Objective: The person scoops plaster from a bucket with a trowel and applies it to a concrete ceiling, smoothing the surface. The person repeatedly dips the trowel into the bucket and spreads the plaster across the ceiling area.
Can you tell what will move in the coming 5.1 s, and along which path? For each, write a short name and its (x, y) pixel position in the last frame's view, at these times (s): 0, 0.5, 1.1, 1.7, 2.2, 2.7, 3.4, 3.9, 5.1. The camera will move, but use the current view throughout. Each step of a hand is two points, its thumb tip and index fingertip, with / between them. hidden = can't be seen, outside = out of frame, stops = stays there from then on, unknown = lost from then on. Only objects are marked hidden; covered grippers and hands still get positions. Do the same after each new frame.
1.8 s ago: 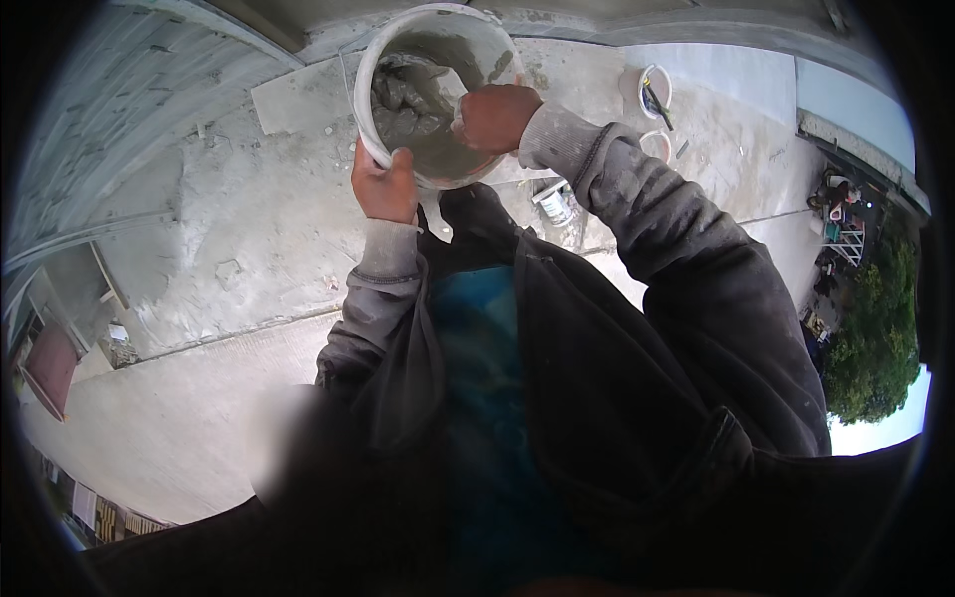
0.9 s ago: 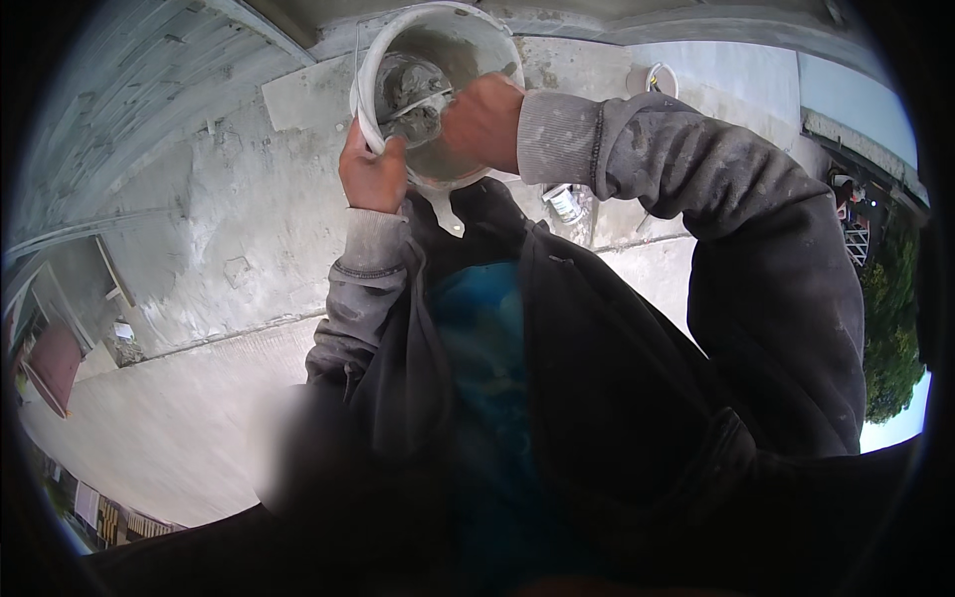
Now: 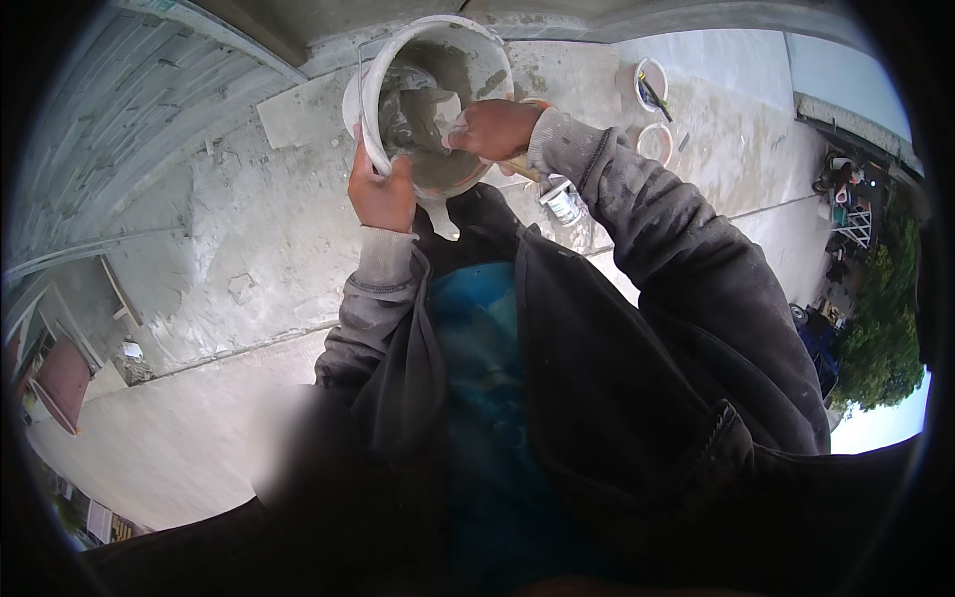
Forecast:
white plaster bucket: (430, 106) (374, 80) (346, 70) (356, 77) (332, 61) outside outside outside outside
wooden-handled trowel: (451, 122) (463, 86) (529, 144) (550, 128) (455, 135) outside hidden outside hidden
left hand: (400, 157)/(377, 125) (350, 141)/(323, 118) (329, 125)/(295, 112) (337, 134)/(306, 113) (341, 122)/(315, 114) (337, 56)/(302, 53) (321, 27)/(283, 34) outside/(289, 2) (245, 28)/(222, 39)
right hand: (450, 140)/(476, 144) (513, 143)/(517, 116) (563, 188)/(562, 169) (597, 170)/(593, 162) (517, 127)/(528, 115) outside unknown

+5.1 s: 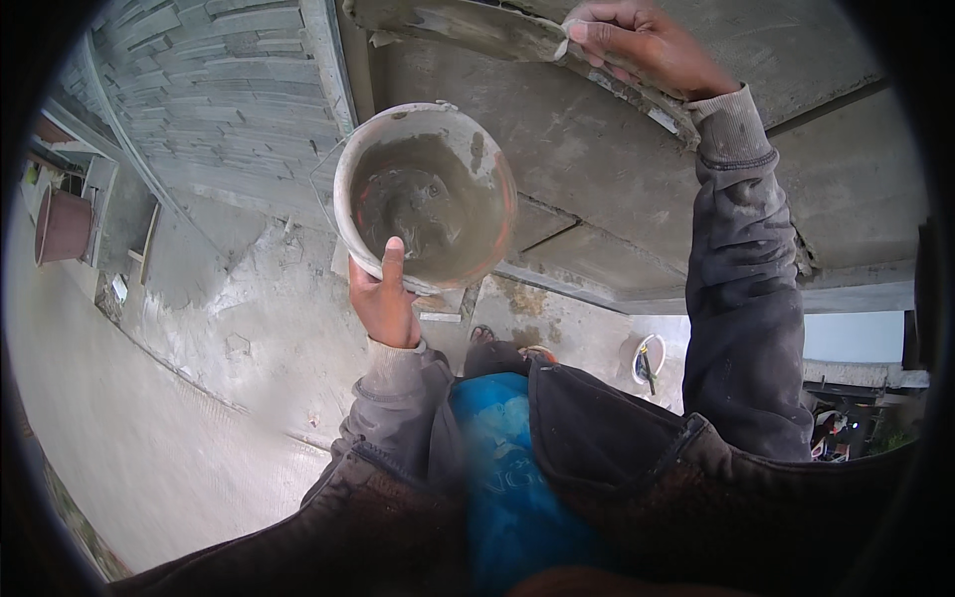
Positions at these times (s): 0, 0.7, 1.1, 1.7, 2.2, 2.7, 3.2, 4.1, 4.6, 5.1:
white plaster bucket: (425, 197) (421, 204) (412, 209) (426, 213) (454, 214) (502, 193) (503, 213) (483, 227) (486, 221) (502, 222)
wooden-handled trowel: (522, 37) (497, 29) (491, 15) (501, 19) (523, 232) (510, 220) (577, 111) (521, 53) (541, 48) (588, 76)
left hand: (394, 240)/(375, 221) (406, 238)/(387, 219) (404, 245)/(387, 227) (411, 249)/(394, 228) (435, 246)/(409, 219) (463, 239)/(426, 212) (438, 245)/(412, 224) (442, 259)/(415, 233) (443, 255)/(418, 227) (454, 255)/(428, 226)
right hand: (585, 31)/(580, 43) (542, 33)/(562, 13) (536, 15)/(559, 16) (548, 19)/(571, 24) (577, 231)/(587, 221) (549, 236)/(558, 218) (657, 109)/(644, 111) (590, 67)/(604, 73) (604, 66)/(623, 74) (642, 101)/(662, 90)

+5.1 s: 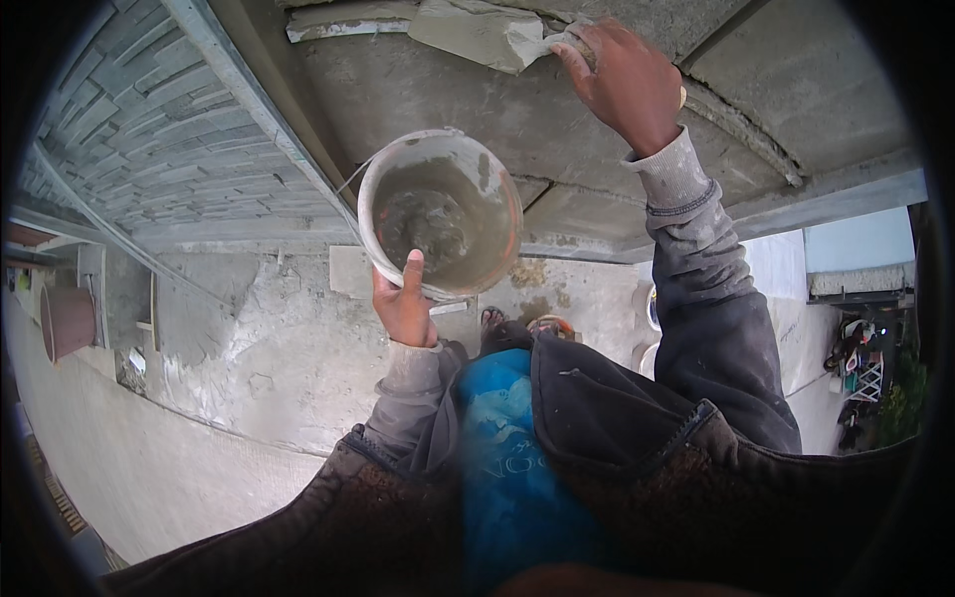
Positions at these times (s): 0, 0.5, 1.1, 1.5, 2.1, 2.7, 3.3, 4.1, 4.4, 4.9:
white plaster bucket: (440, 215) (473, 211) (461, 279) (490, 291) (505, 286) stops
wooden-handled trowel: (510, 40) (502, 232) (476, 308) (500, 312) (515, 302) stops
flat brown strip tool with yellow bands: hidden hidden (601, 327) (578, 343) (580, 358) (594, 375) (614, 380) (629, 363) (652, 310) (795, 208)
orange water bucket: (551, 330) (551, 330) (551, 330) (551, 330) (551, 330) (551, 330) (602, 334) stops
orange-handled brush: hidden hidden (563, 349) (563, 349) (563, 349) (563, 349) (601, 343) (640, 330) hidden hidden
left hand: (420, 253)/(391, 232) (437, 258)/(414, 229) (406, 294)/(395, 269) (446, 300)/(439, 287) (474, 301)/(454, 310) (568, 338)/(562, 344) (601, 338)/(591, 339) (597, 340)/(599, 320) (656, 300)/(665, 288) (841, 200)/(841, 180)
right hand: (562, 50)/(582, 33) (533, 229)/(545, 221) (492, 343)/(497, 341) (572, 352)/(582, 349) (593, 373)/(595, 374) (594, 410)/(592, 409) (590, 411)/(587, 411) (640, 370)/(644, 370) (668, 311)/(676, 306) (808, 231)/(814, 235)

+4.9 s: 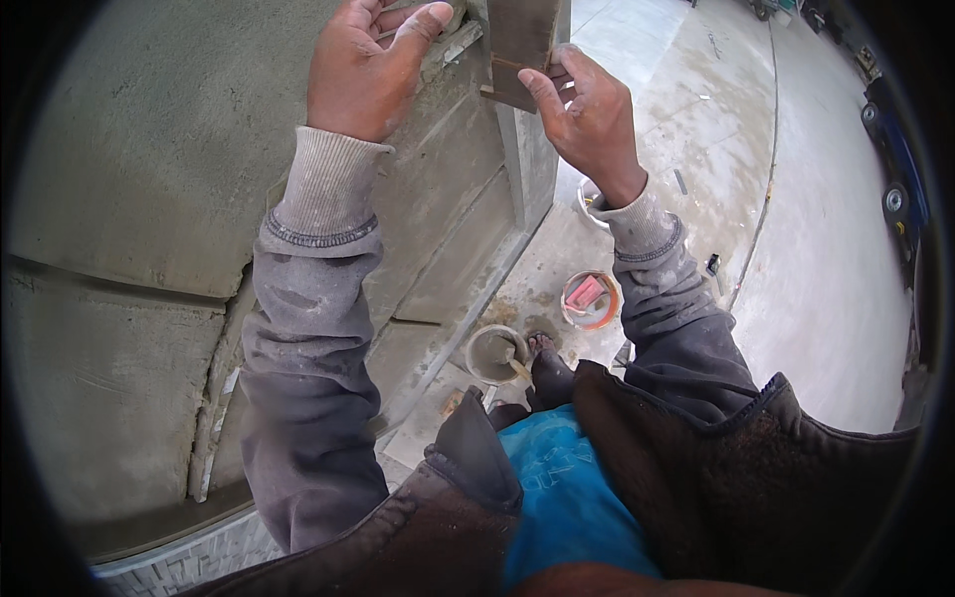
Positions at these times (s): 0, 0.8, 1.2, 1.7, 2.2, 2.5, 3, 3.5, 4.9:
left hand: (449, 16)/outside (388, 286)/(390, 280) (422, 317)/(426, 312) (462, 312)/(472, 307) (474, 313)/(487, 309) (464, 323)/(476, 318) (472, 340)/(485, 335) (463, 356)/(477, 351) (444, 380)/(460, 372)
right hand: (528, 83)/(545, 65) outside outside (481, 3)/outside (461, 16)/outside (446, 25)/outside (417, 46)/(430, 24) (383, 78)/(397, 48) (278, 203)/(282, 180)

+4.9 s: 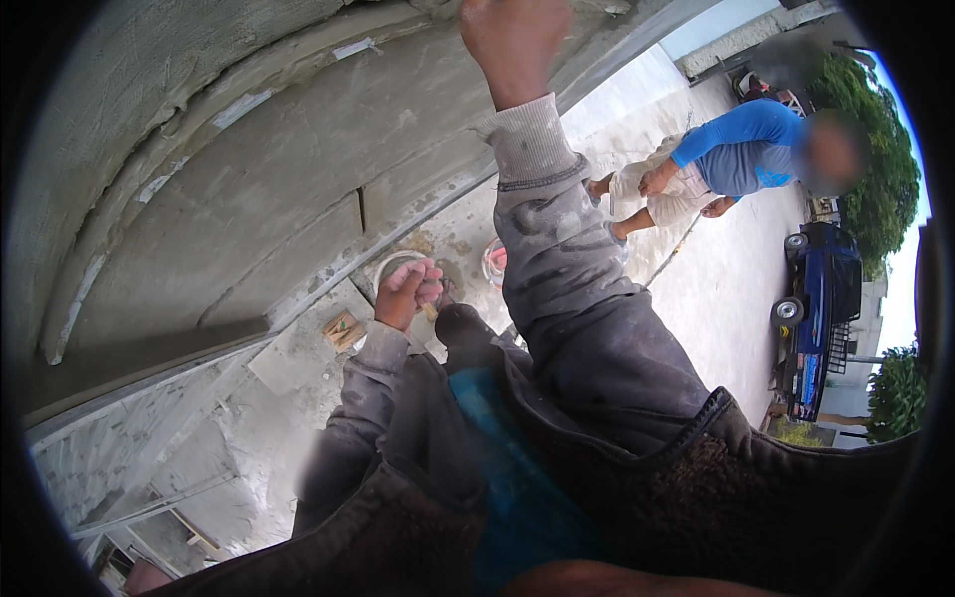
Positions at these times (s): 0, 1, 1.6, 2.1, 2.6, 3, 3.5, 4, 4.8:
flat brown strip tool with yellow bands: hidden (461, 224) (386, 290) (383, 302) (387, 300) (390, 302) (391, 301) (386, 304) (477, 287)
left hand: (418, 264)/(429, 263) (414, 404)/(417, 402) (403, 312)/(396, 297) (381, 320)/(377, 320) (388, 315)/(384, 317) (392, 312)/(390, 314) (392, 313)/(389, 315) (388, 316)/(385, 317) (474, 303)/(470, 305)
right hand: outside (439, 243)/(449, 230) (406, 283)/(403, 277) (414, 300)/(421, 291) (423, 304)/(418, 309) (417, 310)/(414, 314) (415, 303)/(412, 309) (411, 307)/(414, 310) (501, 268)/(504, 265)

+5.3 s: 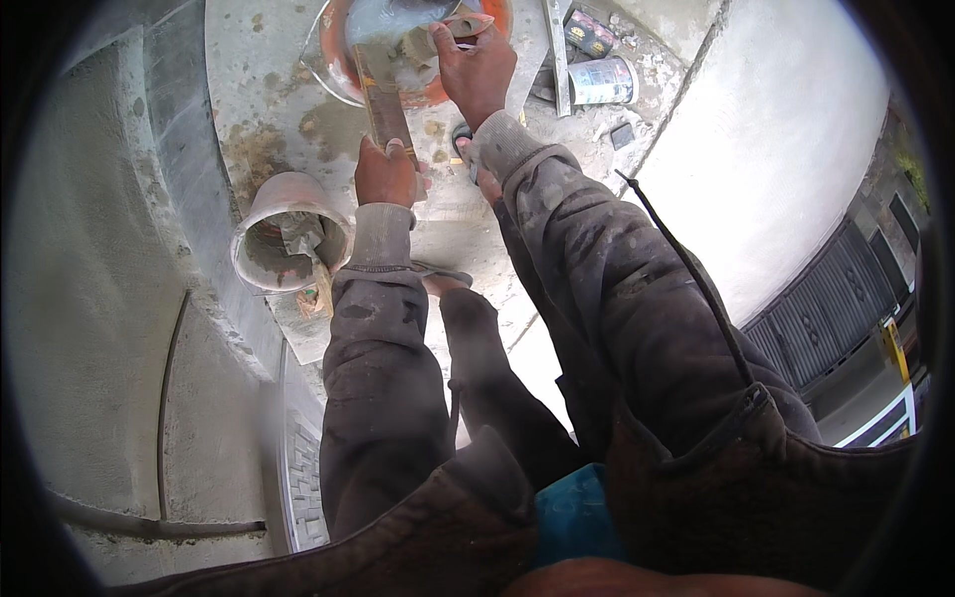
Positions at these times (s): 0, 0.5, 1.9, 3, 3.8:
flat brown strip tool with yellow bands: (388, 113) (382, 109) (365, 110) (368, 114) (389, 118)
orange-handled brush: (440, 34) (410, 54) (404, 59) (424, 42) (472, 43)
left hand: (397, 141)/(385, 138) (389, 131)/(371, 131) (373, 131)/(371, 129) (333, 175)/(343, 131) (369, 171)/(361, 145)
right hand: (426, 30)/(441, 28) (404, 47)/(417, 47) (398, 64)/(405, 57) (419, 55)/(421, 40) (468, 47)/(469, 41)

